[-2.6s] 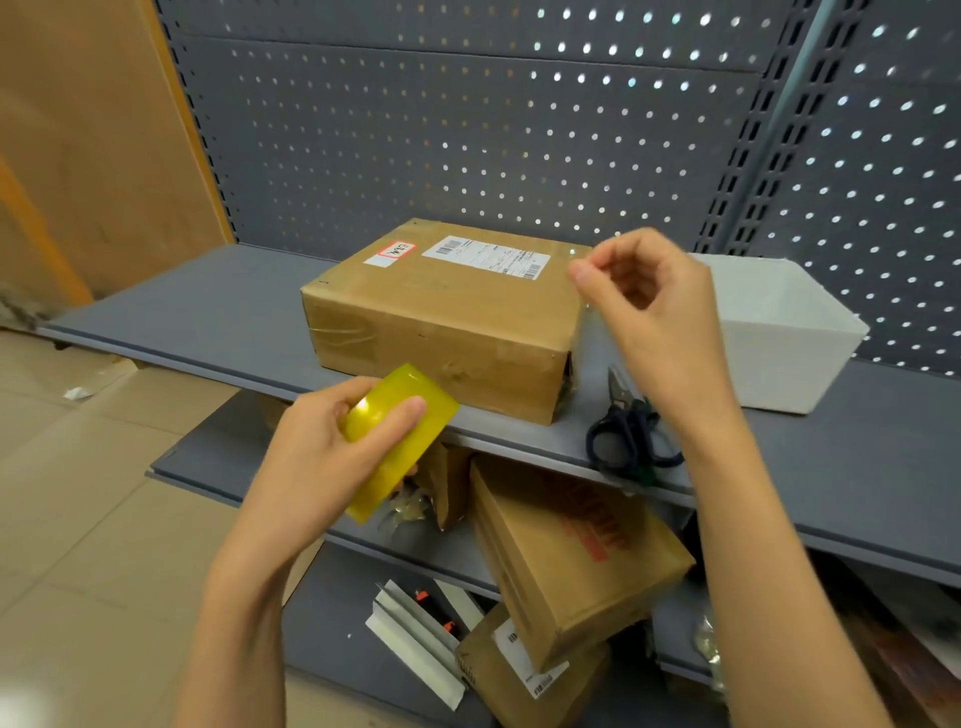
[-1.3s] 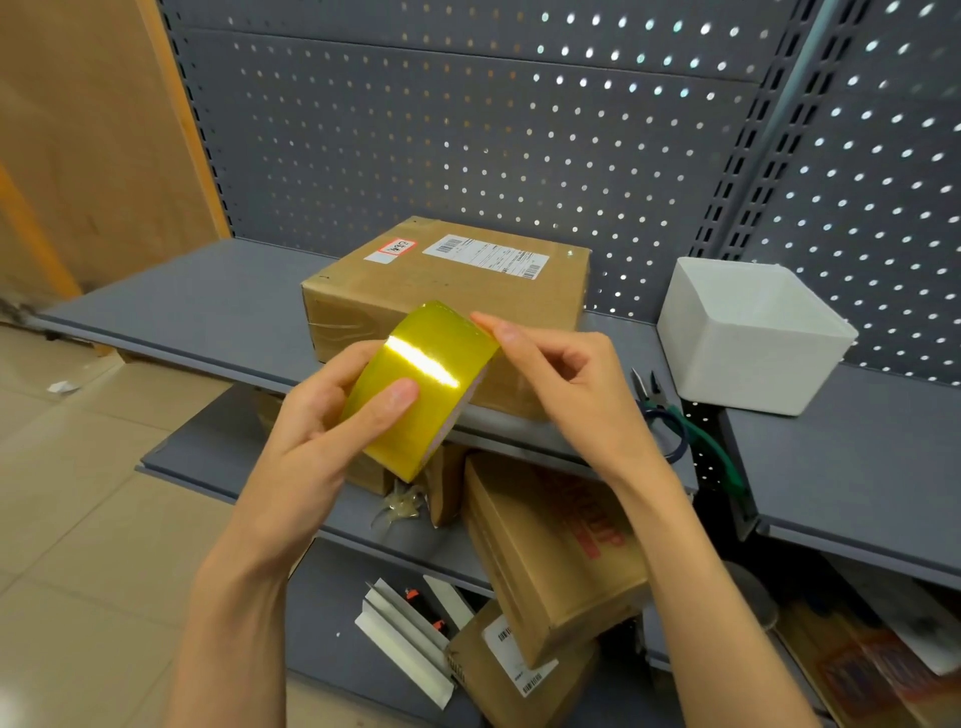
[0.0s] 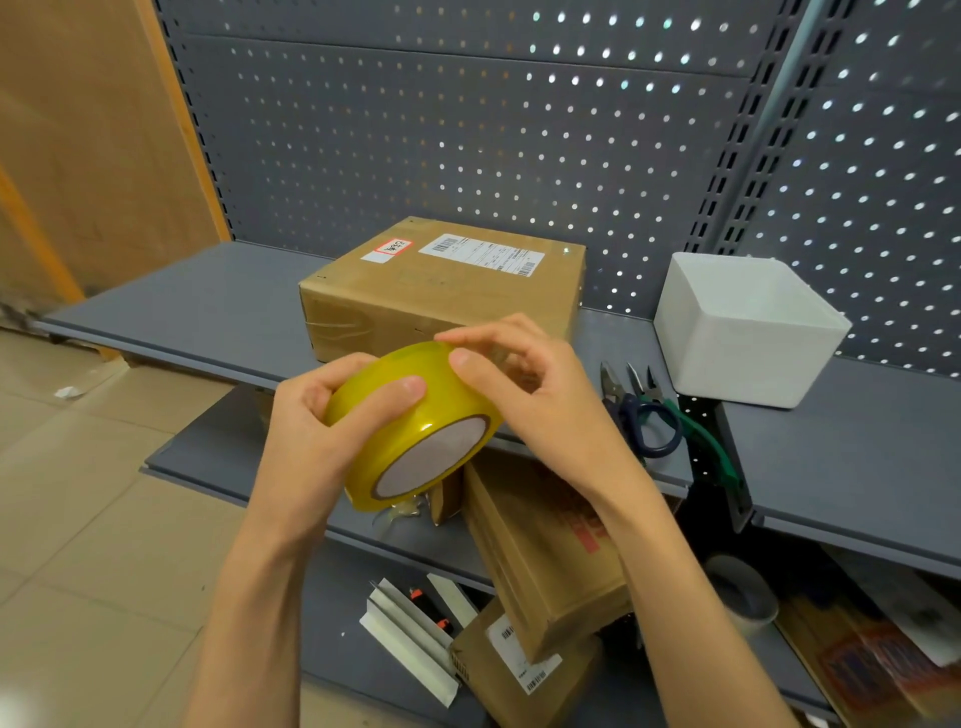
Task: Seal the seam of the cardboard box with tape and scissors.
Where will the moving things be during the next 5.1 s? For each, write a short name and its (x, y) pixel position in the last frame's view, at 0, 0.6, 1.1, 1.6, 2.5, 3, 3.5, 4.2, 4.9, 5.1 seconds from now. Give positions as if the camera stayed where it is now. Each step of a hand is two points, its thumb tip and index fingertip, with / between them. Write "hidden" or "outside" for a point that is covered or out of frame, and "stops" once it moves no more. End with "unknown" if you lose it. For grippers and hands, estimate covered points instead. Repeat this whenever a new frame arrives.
yellow packing tape roll: (413, 425) (403, 451) (391, 412) (395, 437) (385, 442) (392, 427) (408, 414) (415, 394) (430, 424) (427, 422)
left hand: (419, 388)/(431, 383) (403, 390)/(404, 427) (378, 349)/(382, 379) (398, 373)/(384, 422) (374, 385)/(382, 407) (374, 370)/(374, 404) (398, 356)/(412, 384) (426, 330)/(434, 365) (420, 334)/(448, 396) (427, 326)/(445, 389)
right hand: (452, 354)/(430, 344) (437, 390)/(421, 368) (511, 321)/(481, 304) (443, 362)/(417, 370) (436, 368)/(417, 367) (443, 353)/(427, 381) (476, 346)/(444, 333) (459, 345)/(440, 315) (486, 328)/(463, 347) (488, 332)/(465, 351)

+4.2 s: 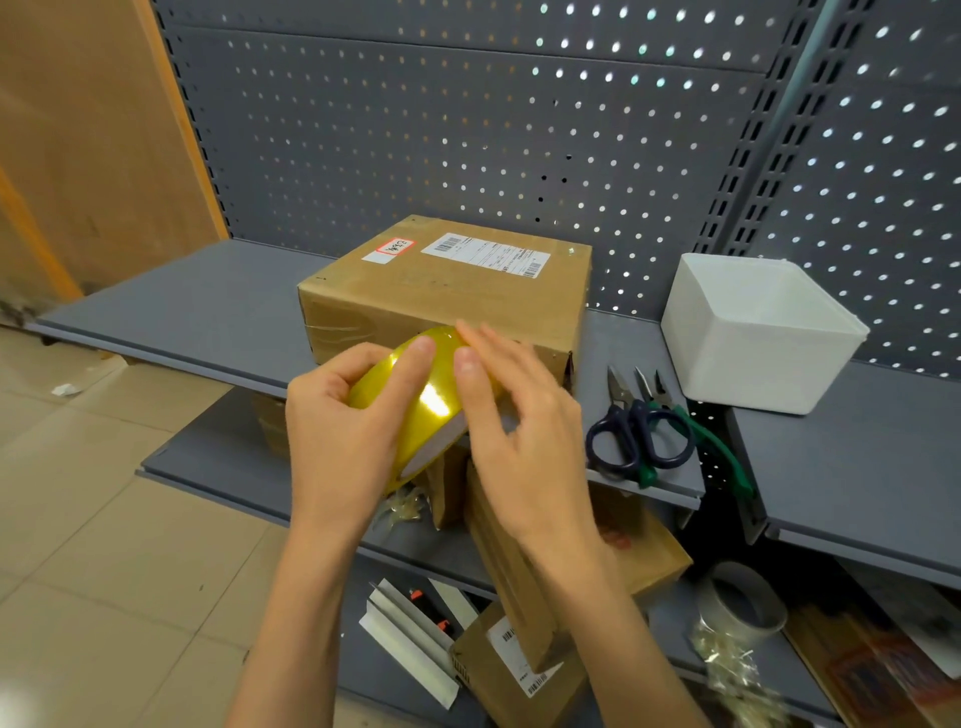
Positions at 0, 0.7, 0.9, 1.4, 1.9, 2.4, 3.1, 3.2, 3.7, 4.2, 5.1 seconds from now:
yellow packing tape roll: (420, 405) (436, 435) (432, 434) (426, 436) (426, 435) (439, 416) (434, 353) (446, 356) (437, 426) (454, 455) (459, 482)
left hand: (432, 338)/(440, 375) (425, 341)/(455, 406) (433, 333)/(451, 398) (431, 349)/(442, 397) (427, 343)/(436, 398) (481, 415)/(466, 390) (480, 428)/(466, 395) (511, 423)/(473, 354) (467, 401)/(455, 327) (511, 432)/(472, 351) (489, 466)/(470, 382)
right hand: (467, 355)/(446, 321) (495, 335)/(470, 354) (497, 340)/(472, 358) (479, 364)/(461, 366) (488, 356)/(468, 369) (496, 366)/(467, 352) (487, 345)/(484, 320) (495, 340)/(486, 312) (481, 367)/(479, 339) (467, 357)/(463, 359) (474, 367)/(452, 368)

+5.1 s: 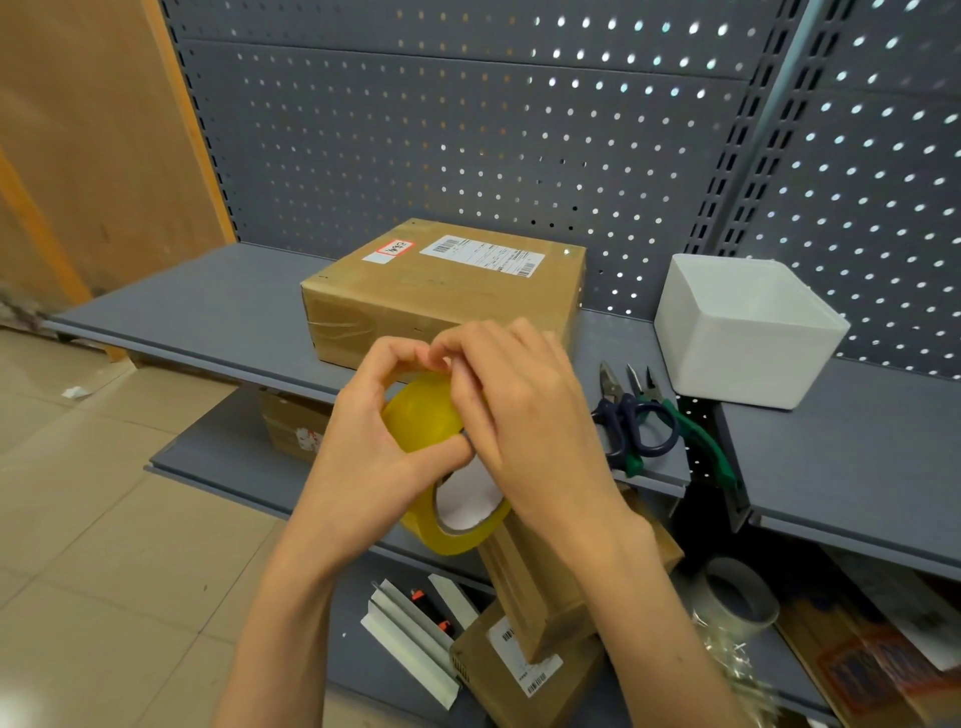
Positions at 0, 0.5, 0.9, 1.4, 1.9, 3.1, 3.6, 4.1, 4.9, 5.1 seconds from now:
yellow packing tape roll: (447, 462) (448, 472) (453, 477) (446, 474) (464, 431) (454, 429) (468, 441) (464, 436) (466, 429) (463, 419)
left hand: (477, 448)/(458, 368) (481, 458)/(458, 376) (474, 458)/(461, 382) (478, 459)/(450, 358) (468, 471)/(448, 333) (500, 480)/(496, 395) (505, 465)/(515, 401) (502, 457)/(512, 404) (495, 470)/(518, 411) (495, 439)/(512, 391)
right hand: (463, 355)/(443, 356) (462, 356)/(437, 355) (498, 329)/(468, 304) (474, 337)/(431, 323) (568, 324)/(519, 321) (500, 297)/(497, 384) (512, 287)/(511, 381) (493, 289)/(484, 366) (545, 266)/(510, 347) (568, 269)/(504, 330)

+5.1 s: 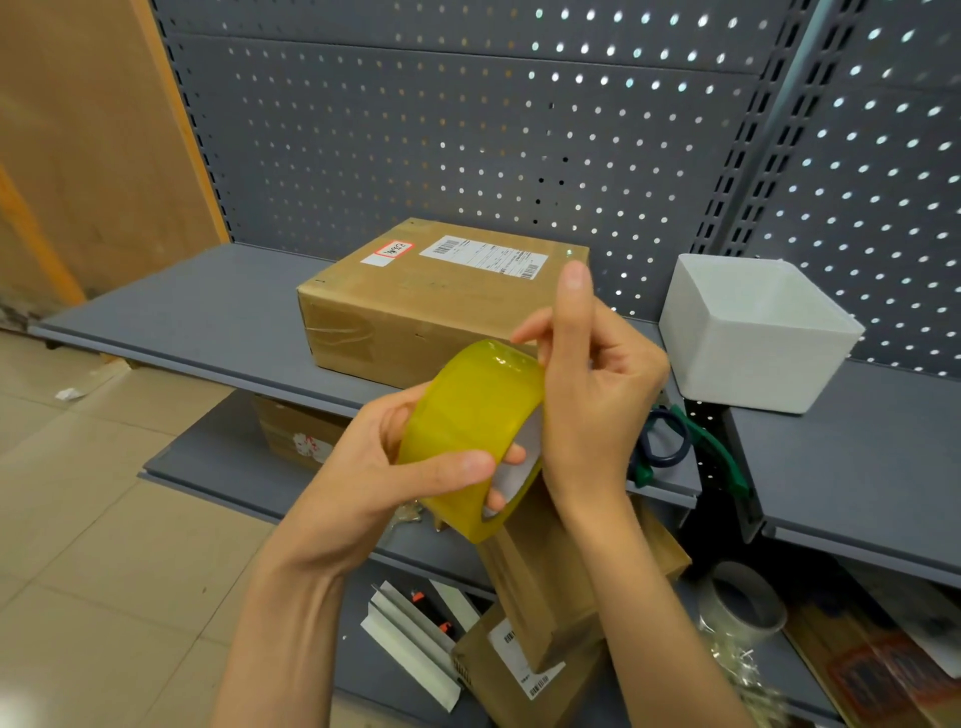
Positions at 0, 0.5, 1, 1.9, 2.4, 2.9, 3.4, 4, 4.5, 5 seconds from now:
yellow packing tape roll: (471, 438) (466, 442) (471, 428) (473, 447) (478, 454) (477, 462) (464, 445) (479, 481) (477, 497) (466, 483)
left hand: (509, 466)/(523, 409) (513, 422)/(523, 410) (516, 439)/(536, 395) (512, 443)/(534, 426) (503, 474)/(547, 420) (503, 456)/(543, 425) (466, 413)/(500, 404) (468, 438)/(514, 428) (473, 442)/(503, 426) (465, 438)/(502, 424)
right hand: (582, 278)/(513, 341) (518, 304)/(480, 365) (537, 291)/(484, 336) (517, 298)/(466, 365) (566, 283)/(508, 353) (529, 291)/(486, 375) (447, 371)/(463, 338) (418, 374)/(410, 365) (410, 381)/(413, 373) (416, 359)/(411, 347)

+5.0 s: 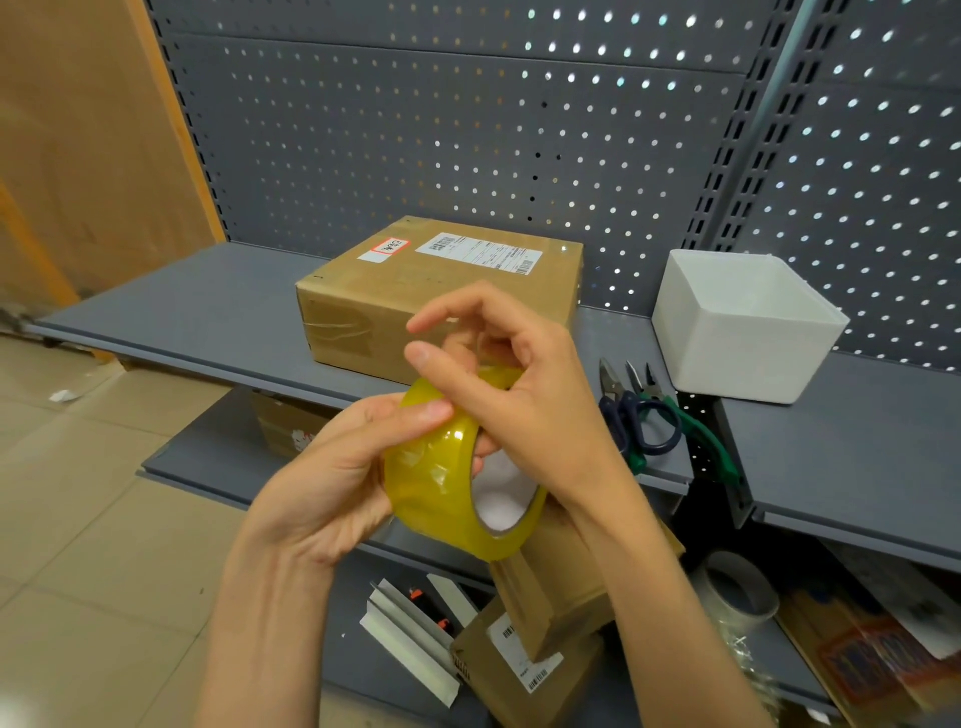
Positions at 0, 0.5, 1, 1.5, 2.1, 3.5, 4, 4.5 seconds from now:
yellow packing tape roll: (464, 465) (473, 467) (459, 451) (420, 390) (406, 398) (474, 492) (488, 505) (493, 502)
left hand: (463, 420)/(498, 410) (475, 427)/(502, 424) (465, 413)/(493, 388) (424, 371)/(448, 340) (414, 368)/(438, 359) (444, 397)/(458, 433) (449, 397)/(455, 437) (474, 394)/(457, 429)
right hand: (414, 348)/(410, 336) (415, 368)/(411, 357) (420, 365)/(414, 358) (432, 367)/(441, 355) (433, 376)/(426, 379) (407, 438)/(411, 418) (422, 434)/(424, 404) (443, 413)/(456, 384)

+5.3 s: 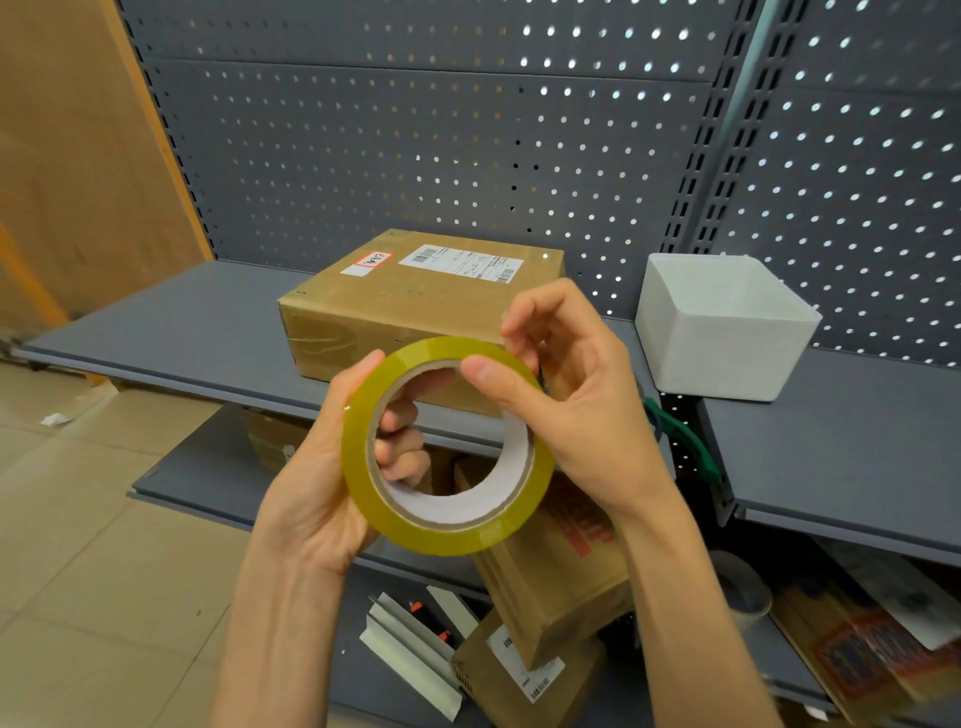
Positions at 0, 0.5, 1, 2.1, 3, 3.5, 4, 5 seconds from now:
yellow packing tape roll: (447, 446) (450, 432) (436, 412) (414, 365) (422, 361) (434, 357) (444, 338) (433, 458)
right hand: (462, 368)/(503, 337) (464, 353)/(509, 329) (467, 356)/(516, 337) (469, 373)/(505, 370) (482, 353)/(519, 352) (497, 354)/(530, 363) (491, 367)/(517, 374) (441, 401)/(456, 370)

